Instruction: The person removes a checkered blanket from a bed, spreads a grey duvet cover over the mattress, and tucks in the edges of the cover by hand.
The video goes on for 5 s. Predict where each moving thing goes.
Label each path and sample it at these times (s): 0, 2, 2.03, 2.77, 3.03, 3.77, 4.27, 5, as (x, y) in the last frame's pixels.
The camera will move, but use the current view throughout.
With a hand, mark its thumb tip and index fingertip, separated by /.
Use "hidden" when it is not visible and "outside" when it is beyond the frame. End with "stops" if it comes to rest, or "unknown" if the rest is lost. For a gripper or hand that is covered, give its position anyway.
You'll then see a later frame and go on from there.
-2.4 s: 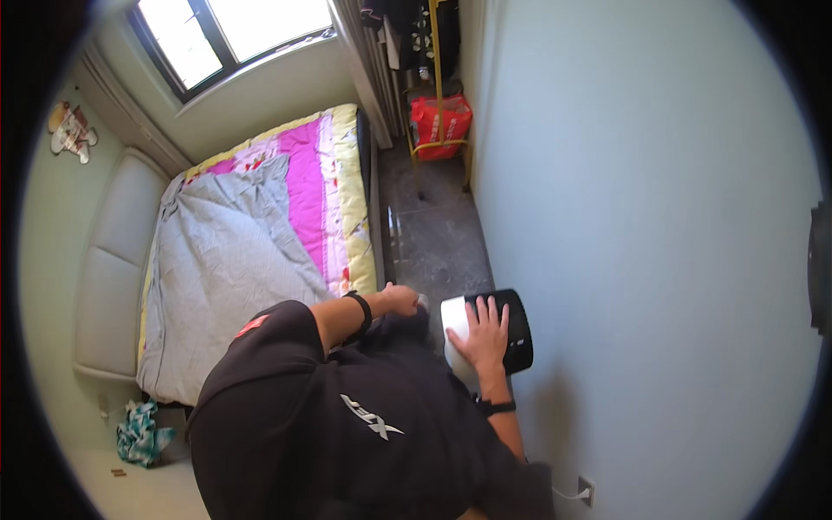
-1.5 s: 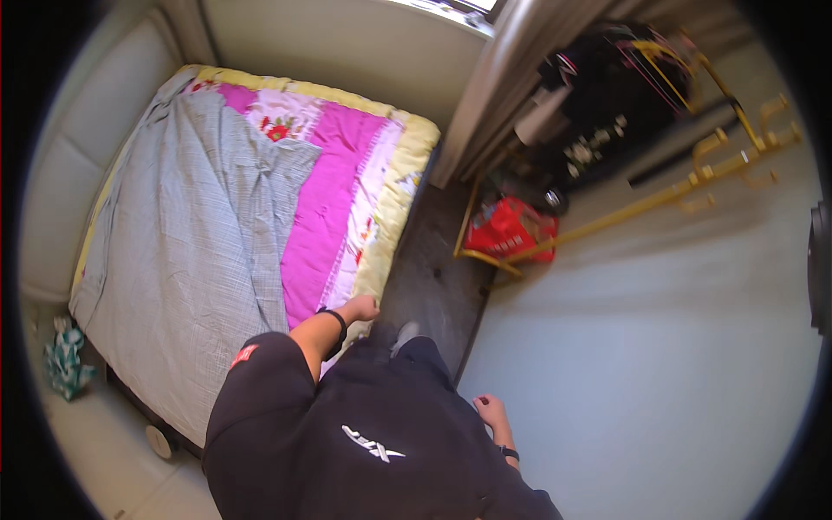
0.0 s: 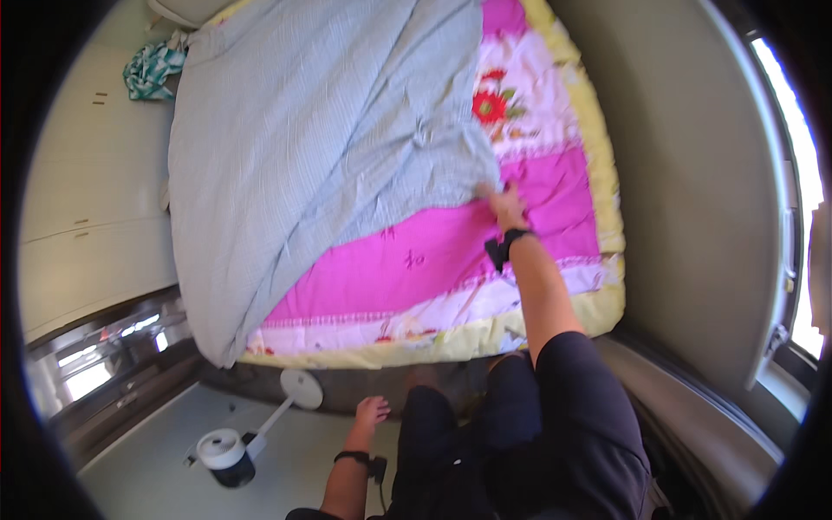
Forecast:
left hand: (381, 395)/(383, 396) (304, 451)/(310, 452) (296, 454)/(300, 455) (220, 434)/(207, 431) (226, 434)/(219, 428) (157, 317)/(161, 318) (159, 310)/(163, 312) (152, 223)/(155, 225)
right hand: (488, 179)/(517, 176) (451, 316)/(460, 318) (446, 318)/(455, 320) (306, 323)/(313, 325) (245, 320)/(254, 319) (179, 312)/(185, 313) (212, 309)/(216, 313) (158, 198)/(164, 197)

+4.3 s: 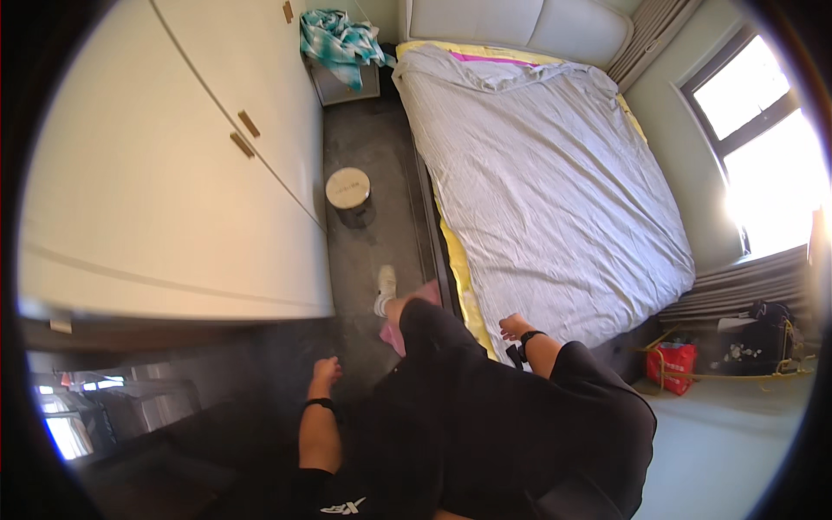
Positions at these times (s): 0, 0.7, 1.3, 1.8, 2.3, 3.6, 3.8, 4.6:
grey checked duvet cover: (546, 195) (546, 195) (546, 195) (546, 195) (546, 195) (546, 195) (546, 195) (470, 72)
pink and yellow quilted mattress pad: (494, 57) (494, 57) (494, 57) (494, 57) (462, 40) (451, 46) (448, 50) (451, 63)
left hand: (332, 357)/(334, 363) (319, 229)/(317, 234) (397, 70)/(395, 72) (422, 56)/(423, 55) (400, 59)/(398, 58) (404, 59)/(399, 64) (401, 61)/(397, 64) (396, 59)/(392, 66)
right hand: (495, 323)/(494, 329) (404, 190)/(406, 193) (426, 208)/(428, 214) (464, 106)/(463, 110) (415, 57)/(426, 65) (415, 50)/(424, 48) (411, 52)/(417, 49) (418, 57)/(424, 54)

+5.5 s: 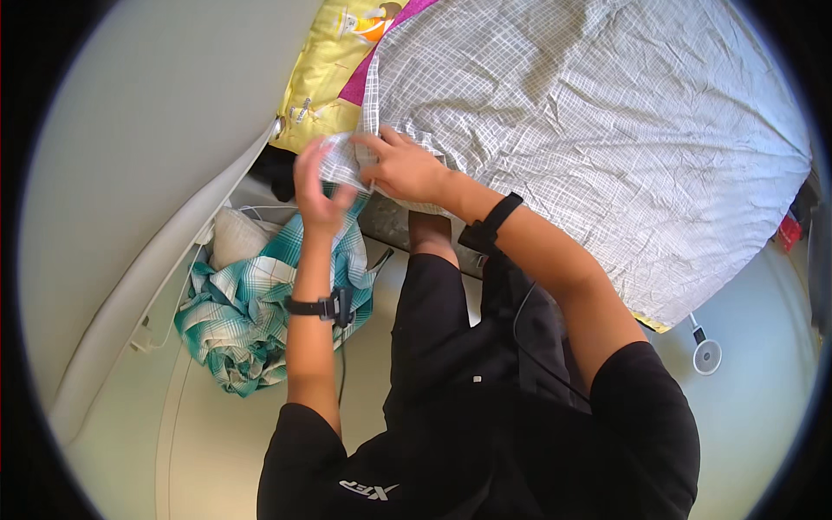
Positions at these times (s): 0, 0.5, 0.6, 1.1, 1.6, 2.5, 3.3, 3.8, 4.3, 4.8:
grey checked duvet cover: (598, 130) (548, 104) (542, 106) (566, 112) (579, 114) (582, 150) (560, 77) (687, 49) (647, 86) (684, 119)
left hand: (308, 159)/(303, 147) (231, 146)/(233, 147) (232, 139)/(232, 140) (290, 135)/(286, 131) (277, 111)/(289, 105) (279, 124)/(287, 116) (277, 137)/(285, 125) (301, 141)/(281, 132) (302, 118)/(278, 119) (405, 104)/(395, 103)
right hand: (375, 178)/(368, 175) (318, 128)/(306, 99) (301, 127)/(291, 99) (299, 126)/(292, 96) (290, 114)/(284, 90) (286, 90)/(275, 60) (258, 76)/(249, 51) (342, 114)/(331, 85) (459, 120)/(488, 74) (503, 314)/(502, 306)

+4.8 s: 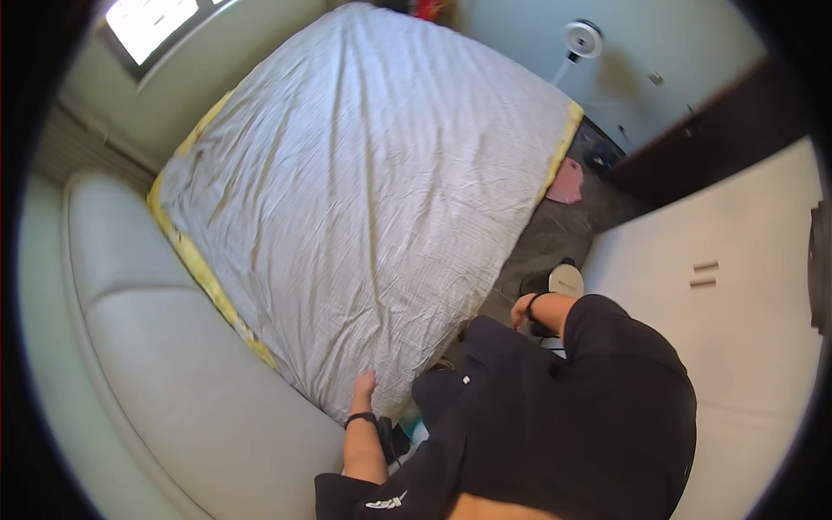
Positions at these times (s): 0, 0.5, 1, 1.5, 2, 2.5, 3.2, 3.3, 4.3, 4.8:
grey checked duvet cover: (364, 195) (364, 195) (364, 195) (364, 195) (364, 195) (364, 195) (364, 195) (364, 195) (490, 123) (474, 125)
left hand: (373, 364)/(374, 368) (441, 276)/(436, 279) (504, 232)/(496, 233) (535, 170)/(527, 171) (586, 148)/(583, 152) (582, 146)/(580, 152) (568, 136)/(573, 144) (564, 134)/(567, 142) (557, 138)/(560, 143) (585, 156)/(586, 158)
right hand: (516, 326)/(520, 321) (568, 337)/(568, 343) (586, 276)/(583, 281) (625, 225)/(624, 230) (634, 159)/(635, 162) (586, 119)/(579, 117) (589, 119)/(587, 120) (587, 119)/(586, 121) (568, 115)/(566, 115) (601, 127)/(597, 129)

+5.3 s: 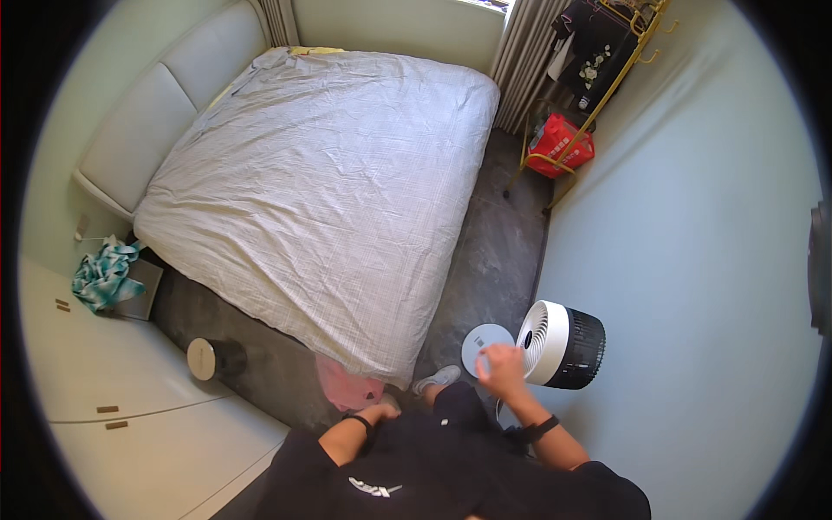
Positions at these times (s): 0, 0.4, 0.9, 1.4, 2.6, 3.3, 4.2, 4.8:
grey checked duvet cover: (331, 195) (331, 195) (331, 195) (331, 195) (399, 94) (422, 98) (337, 163) (337, 163)
left hand: (396, 412)/(391, 416) (399, 339)/(393, 343) (480, 295)/(477, 295) (484, 193)/(477, 195) (481, 122)/(481, 127) (499, 101)/(497, 106) (488, 111)/(487, 119) (494, 99)/(495, 105)
right hand: (480, 360)/(483, 352) (539, 325)/(551, 308) (547, 327)/(559, 322) (550, 338)/(555, 344) (499, 76)/(498, 79) (511, 99)/(511, 100) (546, 89)/(547, 89) (445, 66)/(446, 68)

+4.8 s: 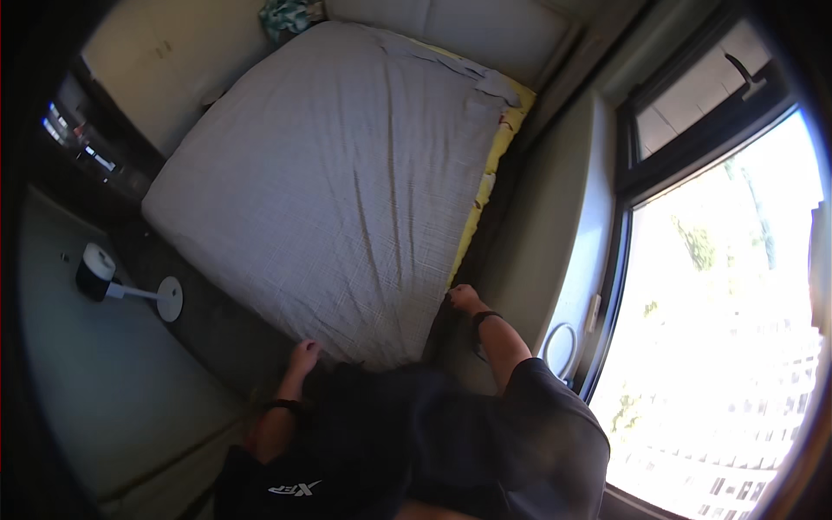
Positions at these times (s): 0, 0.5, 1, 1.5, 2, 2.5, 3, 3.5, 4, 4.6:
left hand: (316, 343)/(314, 346) (291, 403)/(292, 405) (292, 394)/(294, 396) (317, 346)/(320, 348) (353, 286)/(352, 287) (371, 291)/(371, 288) (378, 268)/(377, 267) (389, 229)/(388, 229) (432, 204)/(426, 209) (500, 168)/(493, 171)
right hand: (448, 289)/(450, 292) (446, 320)/(448, 320) (460, 294)/(463, 294) (430, 244)/(439, 254) (471, 239)/(476, 247) (493, 218)/(501, 221) (516, 158)/(519, 158) (567, 168)/(582, 147) (572, 173)/(574, 161) (563, 154)/(565, 140)

